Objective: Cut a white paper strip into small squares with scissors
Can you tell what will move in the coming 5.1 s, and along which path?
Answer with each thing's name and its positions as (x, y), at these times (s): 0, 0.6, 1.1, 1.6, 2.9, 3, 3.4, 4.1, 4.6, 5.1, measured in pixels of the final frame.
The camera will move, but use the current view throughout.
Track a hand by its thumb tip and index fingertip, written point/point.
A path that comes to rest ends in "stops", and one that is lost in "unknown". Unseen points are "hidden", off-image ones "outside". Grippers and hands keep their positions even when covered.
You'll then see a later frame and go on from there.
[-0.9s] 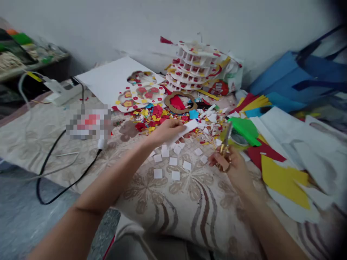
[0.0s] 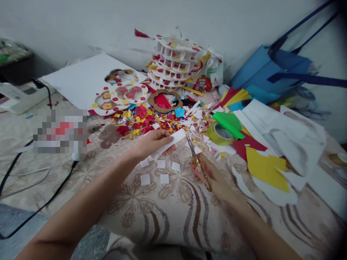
gold-handled scissors: (197, 161) (194, 161) (193, 163) (192, 163) (193, 164) (193, 164) (193, 164) stops
white paper strip: (170, 142) (173, 143) (175, 141) (177, 144) (175, 146) (174, 146) (174, 147) (172, 143) (174, 144) (173, 145)
left hand: (176, 139)/(171, 144) (180, 142)/(175, 146) (179, 140)/(174, 144) (180, 144)/(175, 148) (180, 144)/(176, 149) (181, 144)/(176, 149) (180, 144)/(177, 151) (177, 144)/(176, 138) (179, 147)/(182, 138) (179, 147)/(182, 139)
right hand: (194, 165)/(193, 167) (194, 163)/(190, 169) (193, 168)/(189, 170) (193, 167)/(190, 173) (190, 168)/(191, 172) (191, 168)/(191, 172) (189, 168)/(192, 174) (189, 172)/(192, 175) (196, 166)/(190, 175) (192, 170)/(191, 176)

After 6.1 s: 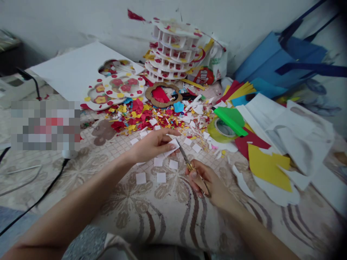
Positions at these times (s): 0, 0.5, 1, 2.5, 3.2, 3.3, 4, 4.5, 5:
gold-handled scissors: (190, 165) (191, 163) (192, 163) (192, 169) (194, 166) (194, 166) (193, 172) stops
left hand: (178, 147)/(181, 138) (175, 152)/(181, 138) (174, 148)/(172, 137) (171, 152)/(178, 144) (173, 149)/(175, 136) (173, 148)/(171, 139) (171, 153)/(177, 143) (171, 157)/(179, 147) (171, 157)/(179, 148)
right hand: (189, 170)/(188, 176) (190, 166)/(190, 173) (190, 170)/(191, 172) (189, 174)/(196, 179) (190, 171)/(194, 175) (190, 170)/(194, 175) (190, 181)/(197, 181) (188, 178)/(196, 182) (187, 180)/(196, 182)

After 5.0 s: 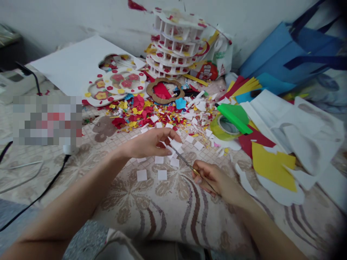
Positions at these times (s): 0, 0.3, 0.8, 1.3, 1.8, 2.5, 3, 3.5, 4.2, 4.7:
gold-handled scissors: (195, 170) (194, 171) (199, 163) (197, 167) (198, 170) (205, 158) (216, 151) (224, 146) (260, 140) (263, 140)
white paper strip: (175, 145) (175, 146) (174, 138) (173, 140) (173, 141) hidden hidden hidden hidden hidden
left hand: (173, 155)/(181, 145) (173, 155)/(181, 145) (174, 146)/(177, 136) (175, 140)/(176, 138) (176, 140)/(177, 140) (168, 140)/(171, 135) (157, 144)/(156, 146) (156, 150)/(155, 152) (215, 144)/(214, 136) (199, 150)/(201, 139)
right hand: (188, 178)/(198, 180) (188, 177)/(199, 181) (194, 167)/(199, 171) (193, 176)/(200, 178) (193, 177)/(203, 179) (200, 163)/(207, 166) (215, 154)/(214, 158) (225, 147)/(219, 154) (266, 144)/(247, 149) (271, 143)/(248, 148)

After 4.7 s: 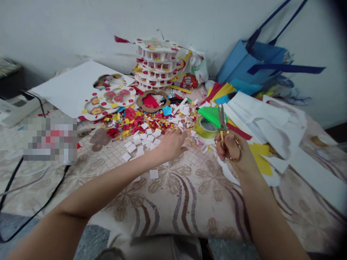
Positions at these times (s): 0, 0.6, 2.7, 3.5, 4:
gold-handled scissors: (224, 133) (242, 128) (203, 147) (195, 153) (192, 154)
left hand: (185, 148)/(185, 139) (185, 123)/(191, 120) (149, 152)/(152, 151) (135, 162)/(138, 149) (128, 160)/(133, 160)
right hand: (227, 134)/(218, 141) (247, 129)/(233, 138) (197, 151)/(202, 152) (192, 157)/(195, 157) (189, 159)/(192, 158)

